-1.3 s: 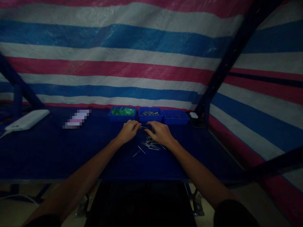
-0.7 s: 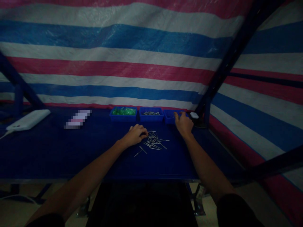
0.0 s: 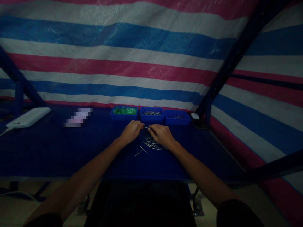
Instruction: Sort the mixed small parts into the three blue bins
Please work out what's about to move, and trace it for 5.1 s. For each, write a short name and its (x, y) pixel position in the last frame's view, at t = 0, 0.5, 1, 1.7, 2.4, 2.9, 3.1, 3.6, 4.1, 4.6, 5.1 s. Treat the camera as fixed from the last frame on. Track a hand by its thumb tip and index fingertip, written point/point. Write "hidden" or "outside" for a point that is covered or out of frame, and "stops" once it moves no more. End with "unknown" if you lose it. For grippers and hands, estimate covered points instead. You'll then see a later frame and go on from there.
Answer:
thin metal pin: hidden hidden hidden hidden hidden hidden (149, 135) (146, 127) hidden hidden hidden
left hand: (143, 125)/(142, 130) (144, 139)/(144, 140) (141, 123)/(138, 130) (139, 137)/(141, 135) (145, 126)/(143, 132) (147, 139)/(148, 139) (146, 132)/(145, 135) (144, 125)/(143, 130) (146, 131)/(145, 133) (145, 126)/(143, 133) (150, 132)/(150, 130)
right hand: (149, 130)/(148, 129) (178, 116)/(180, 119) (147, 131)/(146, 127) (179, 113)/(185, 110) (148, 131)/(147, 130) (176, 115)/(181, 111) (160, 121)/(161, 116) (151, 126)/(151, 126) (164, 118)/(164, 116) (150, 129)/(149, 127) (176, 113)/(180, 110)

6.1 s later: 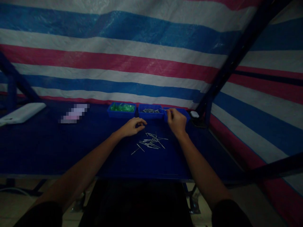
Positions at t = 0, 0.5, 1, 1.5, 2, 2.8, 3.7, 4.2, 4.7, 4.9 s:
thin metal pin: hidden (147, 124) (156, 114) hidden hidden hidden hidden hidden hidden hidden
thin metal pin: hidden hidden hidden (148, 124) (163, 111) hidden hidden hidden hidden hidden
thin metal pin: hidden hidden hidden hidden hidden hidden (147, 125) (165, 108) hidden hidden
left hand: (145, 127)/(146, 126) (145, 123)/(145, 126) (147, 125)/(148, 124) (144, 123)/(143, 127) (149, 130)/(149, 129) (145, 120)/(144, 127) (144, 123)/(144, 126) (147, 135)/(147, 131) (143, 130)/(142, 131) (142, 124)/(141, 129)
right hand: (168, 111)/(167, 112) (148, 127)/(149, 120) (159, 116)/(159, 116) (153, 123)/(153, 119) (166, 113)/(166, 113) (149, 125)/(149, 126) (148, 129)/(147, 124) (168, 110)/(169, 111) (151, 123)/(153, 122) (147, 128)/(147, 126)

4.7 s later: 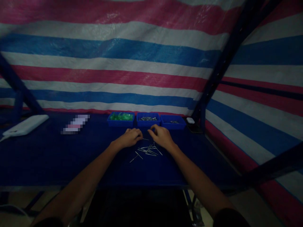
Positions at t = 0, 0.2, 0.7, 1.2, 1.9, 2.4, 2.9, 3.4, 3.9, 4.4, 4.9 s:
thin metal pin: (145, 139) (142, 134) (156, 121) hidden hidden hidden hidden hidden hidden hidden hidden
thin metal pin: hidden hidden hidden hidden hidden hidden hidden (140, 148) (142, 133) hidden hidden
thin metal pin: hidden hidden hidden hidden hidden hidden hidden hidden (142, 144) (141, 144) (143, 134)
left hand: (141, 138)/(141, 139) (140, 132)/(139, 137) (146, 143)/(145, 140) (138, 139)/(139, 139) (142, 150)/(144, 146) (138, 141)/(140, 142) (139, 143)/(140, 145) (136, 145)/(137, 145) (141, 131)/(141, 128) (137, 142)/(138, 143) (141, 131)/(143, 130)
right hand: (148, 131)/(150, 130) (145, 136)/(145, 134) (158, 122)/(157, 123) (153, 128)/(153, 126) (168, 119)/(170, 115) (146, 134)/(145, 129) (147, 133)/(147, 130) (147, 134)/(147, 131) (145, 135)/(144, 133) (172, 121)/(174, 118) (146, 134)/(145, 134)

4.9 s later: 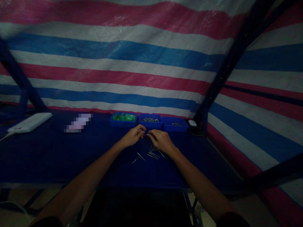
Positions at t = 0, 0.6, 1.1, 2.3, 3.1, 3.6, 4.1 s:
thin metal pin: hidden (146, 145) (147, 134) hidden hidden hidden hidden
thin metal pin: (141, 156) (141, 156) (141, 156) (156, 123) hidden hidden hidden
thin metal pin: (135, 160) (135, 160) (135, 160) (135, 160) (149, 131) hidden hidden
left hand: (144, 131)/(146, 130) (143, 141)/(143, 143) (144, 134)/(144, 137) (141, 135)/(137, 138) (147, 127)/(145, 133) (150, 145)/(155, 146) (146, 140)/(146, 141)
right hand: (149, 135)/(148, 135) (162, 127)/(164, 123) (150, 135)/(149, 134) (160, 125)/(160, 125) (151, 134)/(151, 133) (177, 120)/(182, 120) (149, 136)/(150, 134)

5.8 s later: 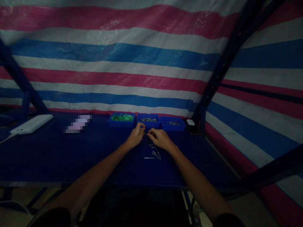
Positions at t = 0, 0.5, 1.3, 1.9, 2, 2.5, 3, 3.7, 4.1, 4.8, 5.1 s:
thin metal pin: (146, 134) (170, 122) hidden hidden hidden hidden hidden hidden hidden hidden hidden
thin metal pin: (151, 145) (153, 144) (146, 129) (148, 131) (152, 127) hidden hidden hidden hidden hidden hidden
thin metal pin: (153, 147) (153, 147) (153, 147) (153, 147) (153, 147) (153, 141) (148, 132) hidden hidden hidden hidden
thin metal pin: hidden (160, 146) (160, 146) (160, 146) (160, 146) (160, 146) hidden hidden (146, 132) hidden hidden
left hand: (144, 129)/(145, 128) (149, 144)/(150, 143) (142, 127)/(143, 131) (146, 128)/(146, 132) (147, 130)/(147, 132) (149, 140)/(150, 141) (147, 130)/(147, 136) (153, 141)/(153, 140) (144, 130)/(146, 129) (155, 148)/(155, 145) (155, 145)/(155, 146)
right hand: (148, 135)/(148, 136) (169, 122)/(174, 119) (149, 135)/(149, 131) (152, 131)/(152, 130) (156, 126)/(157, 126) (155, 128)/(156, 126) (151, 134)/(150, 133) (153, 127)/(153, 126) (149, 134)/(149, 132) (174, 120)/(178, 119) (162, 125)/(165, 124)

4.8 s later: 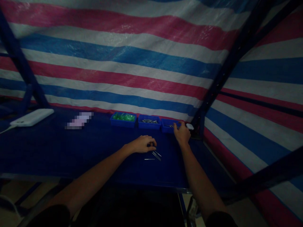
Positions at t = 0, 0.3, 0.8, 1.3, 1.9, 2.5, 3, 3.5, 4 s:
thin metal pin: (158, 153) (159, 150) (156, 144) (154, 144) (150, 136) hidden hidden hidden hidden
thin metal pin: (156, 156) (156, 156) (156, 156) (156, 156) (156, 156) (156, 156) (153, 145) (150, 136) (150, 132)
thin metal pin: (157, 156) (157, 156) (157, 156) (157, 156) (157, 156) (157, 156) (159, 157) (165, 157) (165, 157)
left hand: (156, 148)/(156, 146) (156, 147)/(155, 147) (149, 143)/(152, 142) (150, 142)/(150, 140) (148, 136)/(149, 138) (154, 154)/(155, 151) (152, 155)/(157, 155) (146, 136)/(147, 138) (148, 131)/(148, 136)
right hand: (175, 123)/(179, 123) (164, 127)/(166, 126) (156, 130)/(156, 129) (150, 137)/(150, 136) (150, 138)/(151, 136) (169, 126)/(174, 123) (157, 130)/(157, 127) (152, 135)/(152, 133) (154, 131)/(153, 133)

